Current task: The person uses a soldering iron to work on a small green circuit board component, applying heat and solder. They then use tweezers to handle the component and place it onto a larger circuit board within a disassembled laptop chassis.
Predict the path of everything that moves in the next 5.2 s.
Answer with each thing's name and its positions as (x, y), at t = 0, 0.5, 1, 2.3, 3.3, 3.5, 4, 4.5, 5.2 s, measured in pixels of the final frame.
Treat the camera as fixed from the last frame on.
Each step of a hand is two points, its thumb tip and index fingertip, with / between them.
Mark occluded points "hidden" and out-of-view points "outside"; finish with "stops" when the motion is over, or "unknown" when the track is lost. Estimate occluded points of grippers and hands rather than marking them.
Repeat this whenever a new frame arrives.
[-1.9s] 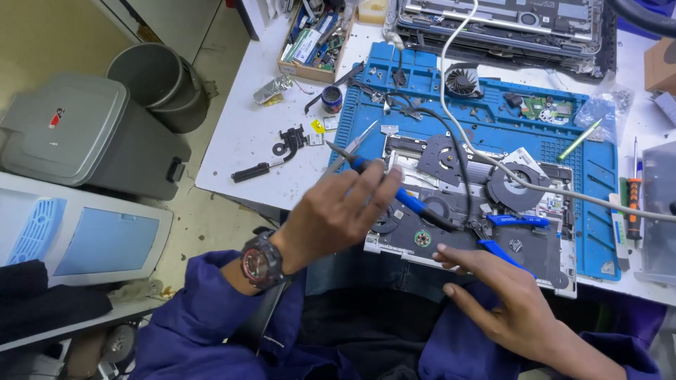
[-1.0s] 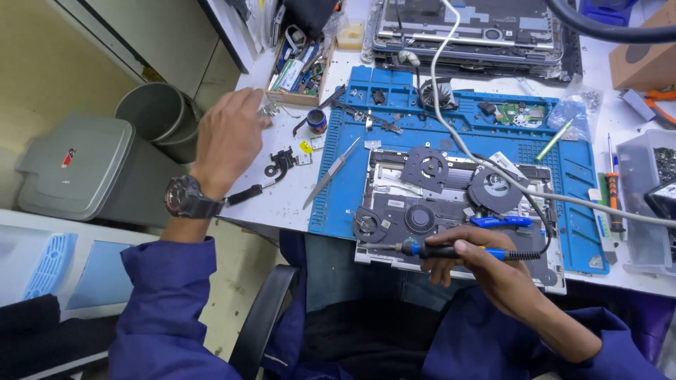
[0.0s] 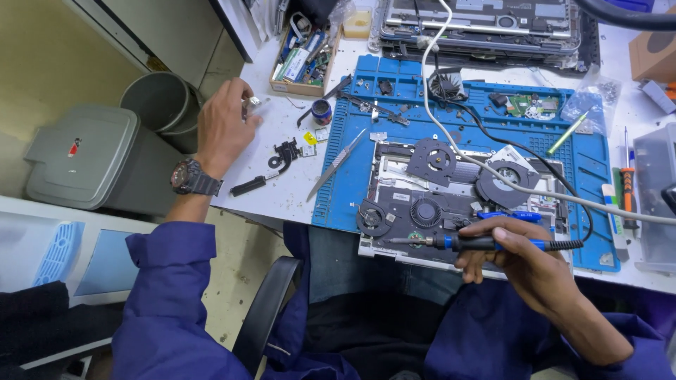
blue soldering iron: (486, 243) (508, 224) (497, 235) (473, 257) (476, 254) (474, 251) (465, 256) stops
crumpled foil packet: (250, 104) (261, 116) (265, 113) hidden hidden hidden hidden hidden hidden
left hand: (257, 116)/(247, 100) (276, 118)/(259, 108) (375, 235)/(378, 189) (355, 211)/(376, 205) (359, 218)/(370, 214) (358, 220)/(365, 215) (345, 224)/(361, 220) (351, 221)/(361, 222) (361, 228)/(363, 231)
right hand: (494, 233)/(462, 235) (495, 234)/(492, 220) (489, 237)/(480, 230) (457, 267)/(445, 243) (460, 256)/(460, 240) (458, 254)/(455, 239) (446, 257)/(447, 239) (443, 258)/(442, 239) (445, 260)/(441, 240)

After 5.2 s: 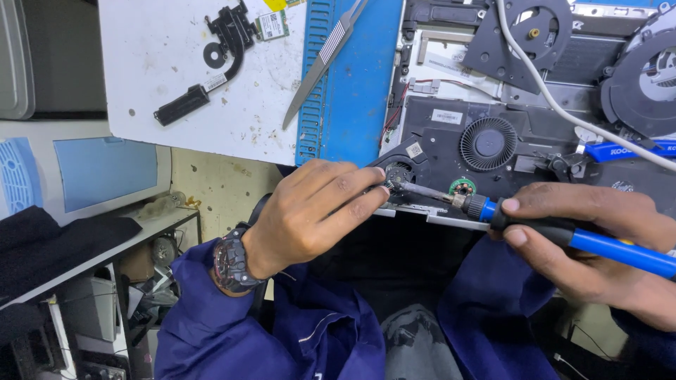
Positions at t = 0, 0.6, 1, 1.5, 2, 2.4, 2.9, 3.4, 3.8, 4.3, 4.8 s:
blue soldering iron: (549, 231) (554, 230) (561, 222) (556, 225) (552, 224) (549, 221) (548, 214) (549, 209) (551, 211) (555, 210) (550, 216)
right hand: (513, 232)/(511, 200) (518, 231)/(516, 201) (524, 227)/(525, 199) (515, 229)/(518, 204) (512, 228)/(511, 201) (510, 225)/(507, 198) (508, 218)/(514, 194) (509, 211)/(512, 188) (513, 214)/(515, 190) (521, 216)/(516, 187) (511, 221)/(515, 196)

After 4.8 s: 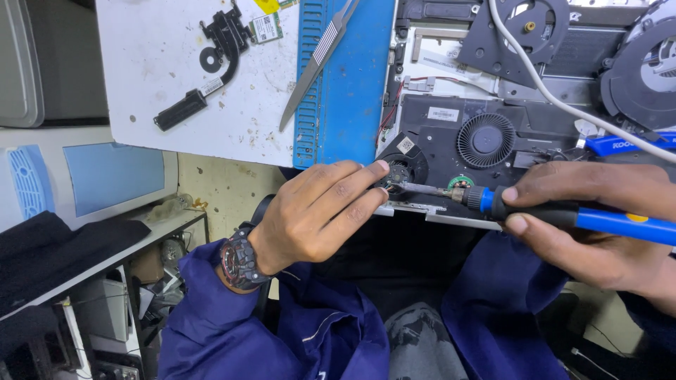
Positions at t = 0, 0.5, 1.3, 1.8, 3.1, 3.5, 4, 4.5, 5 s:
blue soldering iron: (549, 212) (551, 219) (566, 212) (587, 181) (545, 80) (540, 81) (537, 85) stops
small black fan housing: (401, 170) (401, 171) (400, 169) (397, 172) (387, 174) stops
left hand: (381, 191)/(378, 190) (380, 192)/(377, 192) (379, 191)/(377, 189) (375, 189)/(376, 191) (368, 195)/(365, 196) (370, 195)/(369, 196) stops
right hand: (510, 218)/(513, 193) (513, 223)/(510, 195) (539, 221)/(526, 189) (593, 195)/(562, 155) (514, 107)/(501, 96) (504, 109)/(494, 97) (505, 115)/(498, 97) (497, 108)/(493, 94) (493, 103)/(495, 93)

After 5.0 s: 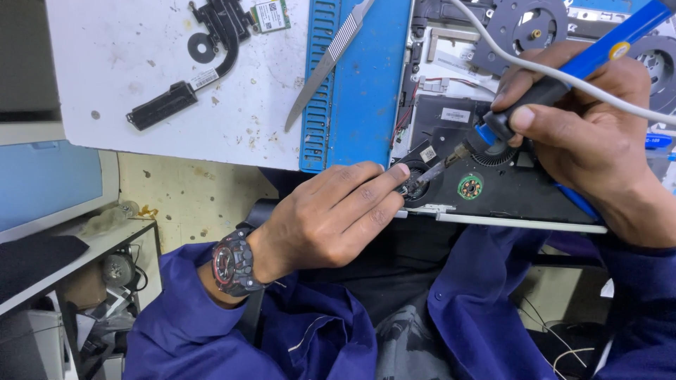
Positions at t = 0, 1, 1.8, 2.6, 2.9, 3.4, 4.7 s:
blue soldering iron: (547, 92) (545, 94) (547, 98) (549, 97) (551, 95) (587, 96) outside
small black fan housing: (417, 177) (417, 178) (417, 178) (416, 179) (416, 178) (418, 182) (432, 184)
left hand: (394, 198)/(394, 196) (397, 199)/(394, 196) (399, 196)/(394, 194) (399, 197)/(395, 195) (402, 200)/(394, 196) (400, 202)/(401, 202) (503, 305)/(501, 303)
right hand: (508, 106)/(506, 96) (511, 111)/(506, 98) (510, 112)/(508, 100) (517, 115)/(511, 98) (521, 115)/(513, 97) (544, 121)/(530, 106) (660, 222)/(638, 236)

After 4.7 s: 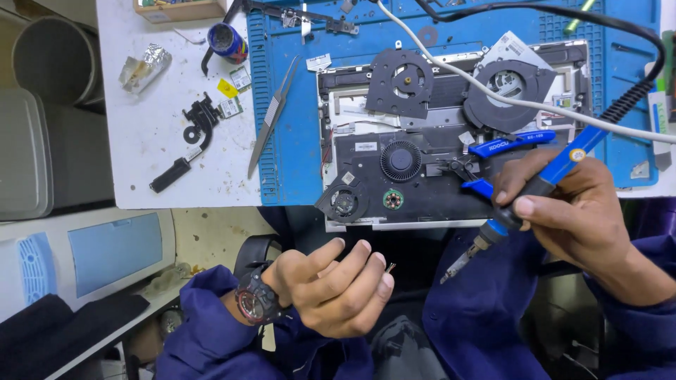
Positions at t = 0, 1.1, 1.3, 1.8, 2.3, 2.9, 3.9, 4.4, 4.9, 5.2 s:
blue soldering iron: (543, 185) (544, 176) (536, 175) (486, 209) (478, 211) (476, 209) (462, 212) (466, 209) (471, 208) (465, 212)
short fan connector wire: (389, 268) (387, 258) (391, 253) (420, 258) (418, 258) stops
left hand: (388, 283)/(384, 281) (380, 265)/(389, 266) (385, 259)/(390, 263) (405, 278)/(415, 268) (414, 273)/(414, 265) (413, 278)/(410, 271) (411, 282)/(412, 270) (415, 274)/(410, 269) stops
right hand: (516, 201)/(518, 217) (544, 187)/(516, 165) (522, 192)/(502, 168) (445, 252)/(457, 218) (438, 260)/(450, 215) (436, 258)/(447, 215) (424, 262)/(437, 216) (427, 249)/(441, 210) (427, 249)/(444, 208) (424, 256)/(439, 214)

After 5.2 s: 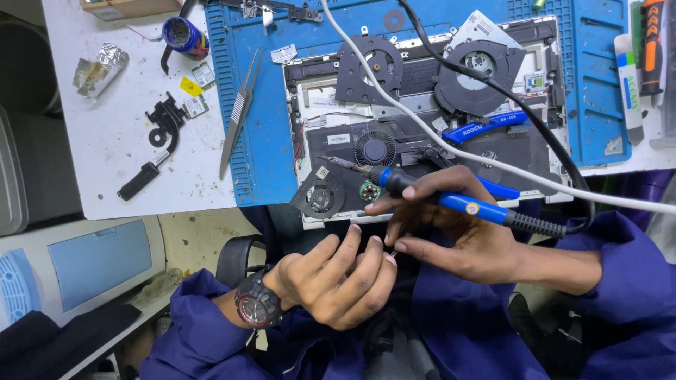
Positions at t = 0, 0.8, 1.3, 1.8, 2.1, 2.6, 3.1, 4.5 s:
blue soldering iron: (441, 198) (440, 200) (502, 167) (531, 155) (550, 150) (476, 191) (385, 227) (262, 188)
short fan connector wire: (393, 252) (392, 251) (352, 233) (357, 209) (359, 196) (365, 272) (373, 288) (276, 235)
left hand: (392, 265)/(389, 259) (390, 268)/(390, 261) (353, 240)/(350, 241) (338, 208)/(343, 209) (362, 202)/(364, 203) (339, 268)/(356, 270) (364, 282)/(367, 287) (260, 236)/(275, 228)
right hand: (403, 246)/(414, 202) (399, 247)/(410, 200) (499, 175)/(477, 171) (540, 145)/(495, 166) (547, 141)/(508, 161) (468, 197)/(442, 197) (399, 242)/(374, 183) (363, 204)/(372, 185)

